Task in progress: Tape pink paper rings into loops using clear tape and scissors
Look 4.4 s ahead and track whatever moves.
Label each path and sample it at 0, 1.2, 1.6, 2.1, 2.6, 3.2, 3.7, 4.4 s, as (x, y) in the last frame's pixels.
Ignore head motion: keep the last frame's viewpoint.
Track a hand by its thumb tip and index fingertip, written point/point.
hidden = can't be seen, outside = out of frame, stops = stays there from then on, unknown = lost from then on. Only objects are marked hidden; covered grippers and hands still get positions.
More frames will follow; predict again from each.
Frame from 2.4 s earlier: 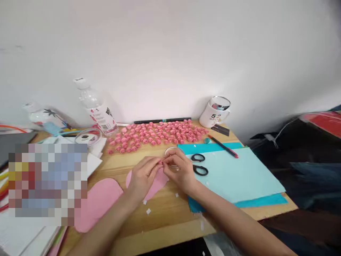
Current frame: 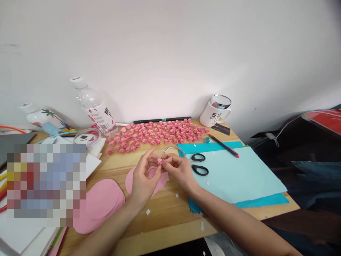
left hand: (161, 166)/(155, 150) (159, 164)/(163, 158) (159, 164)/(162, 158) (160, 164)/(164, 160) (161, 166)/(157, 153) (162, 165)/(160, 157) (161, 163)/(161, 159) (160, 164)/(162, 162)

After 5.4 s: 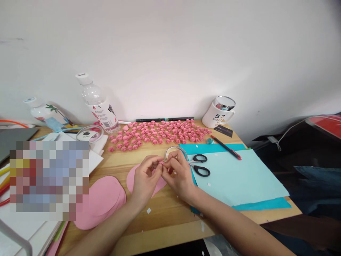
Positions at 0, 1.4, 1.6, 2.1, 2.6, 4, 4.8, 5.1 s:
small pink paper rose: (162, 163) (154, 154) (153, 155) hidden hidden hidden (157, 157) (158, 157)
thin roll of tape: (175, 156) (160, 164) (160, 164) (152, 158) (150, 155) (160, 168) stops
black-handled scissors: (197, 164) (197, 164) (197, 164) (193, 165) (185, 164) (194, 163) stops
left hand: (162, 164)/(164, 160) (152, 158)/(157, 153) (151, 159)/(158, 154) (143, 154)/(144, 147) (140, 151)/(140, 145) (151, 161)/(157, 157) (158, 160)/(159, 155) (158, 161)/(159, 155)
right hand: (165, 166)/(166, 171) (168, 167)/(169, 168) (165, 174)/(165, 166) (202, 167)/(194, 161) (192, 174)/(186, 152) (201, 167)/(190, 159) (185, 159)/(184, 160) (184, 159)/(185, 162)

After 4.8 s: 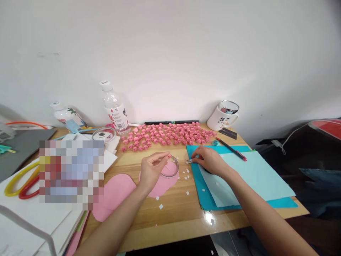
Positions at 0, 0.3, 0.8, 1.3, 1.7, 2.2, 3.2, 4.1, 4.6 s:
right hand: (193, 159)/(192, 160) (193, 158)/(193, 161) (194, 155)/(195, 159) (176, 159)/(179, 163) (176, 154)/(177, 160) (177, 156)/(177, 161) (177, 155)/(175, 157) (177, 156)/(184, 156) (175, 159)/(175, 159)

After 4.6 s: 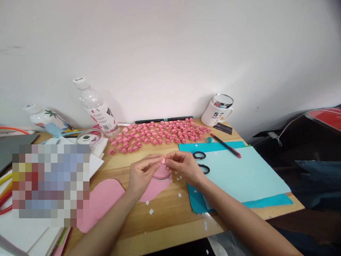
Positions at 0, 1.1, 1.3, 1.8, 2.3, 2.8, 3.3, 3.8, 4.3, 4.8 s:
small pink paper rose: (163, 161) (163, 162) (163, 161) (163, 161) (162, 161) (156, 156) (159, 157) (161, 159) stops
left hand: (161, 164)/(164, 159) (163, 165)/(165, 160) (162, 164)/(164, 160) (163, 163)/(164, 159) (161, 163)/(163, 158) (156, 158)/(156, 153) (157, 158)/(158, 154) (161, 161)/(161, 157) (160, 161)/(161, 156) (161, 163)/(163, 159)
right hand: (164, 163)/(164, 162) (164, 163)/(165, 164) (165, 163)/(166, 163) (164, 163)/(165, 164) (165, 162)/(165, 164) (168, 156)/(170, 161) (167, 161)/(165, 159) stops

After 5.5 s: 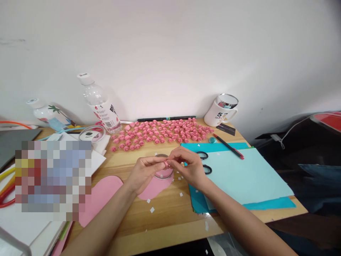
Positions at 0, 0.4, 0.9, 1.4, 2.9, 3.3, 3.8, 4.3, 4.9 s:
small pink paper rose: (167, 163) (165, 160) (165, 159) (164, 159) (164, 158) (165, 157) (170, 152) (170, 145) hidden
left hand: (167, 165)/(169, 160) (165, 161)/(164, 156) (166, 162)/(165, 155) (164, 161)/(164, 158) (165, 161)/(168, 158) (165, 161)/(166, 157) (153, 156)/(153, 146) (149, 156)/(149, 144) (153, 162)/(153, 150)
right hand: (169, 161)/(169, 162) (168, 164)/(163, 158) (169, 161)/(166, 161) (167, 162)/(163, 164) (169, 162)/(165, 163) (168, 162)/(165, 162) (171, 155)/(170, 152) (170, 149)/(171, 147) (177, 149)/(175, 149)

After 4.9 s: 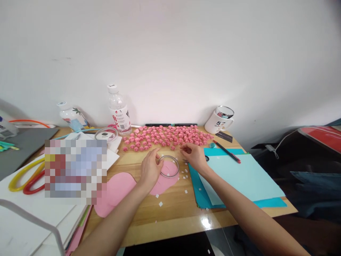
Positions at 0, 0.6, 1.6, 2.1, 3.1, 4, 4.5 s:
thin roll of tape: (169, 166) (169, 160) (186, 197) (188, 172) (177, 166) (192, 174) (184, 215)
spiral-cut pink paper: (161, 177) (161, 177) (160, 176) (160, 177) (151, 175) stops
left hand: (161, 161)/(161, 150) (160, 160)/(160, 149) (162, 165)/(168, 158) (161, 166)/(170, 155) (153, 159)/(153, 160) unknown
right hand: (182, 151)/(181, 151) (182, 172)/(182, 169) (178, 182)/(178, 182) (188, 160)/(187, 160) (174, 156)/(171, 159) (188, 165)/(183, 169) (172, 207)/(165, 212)

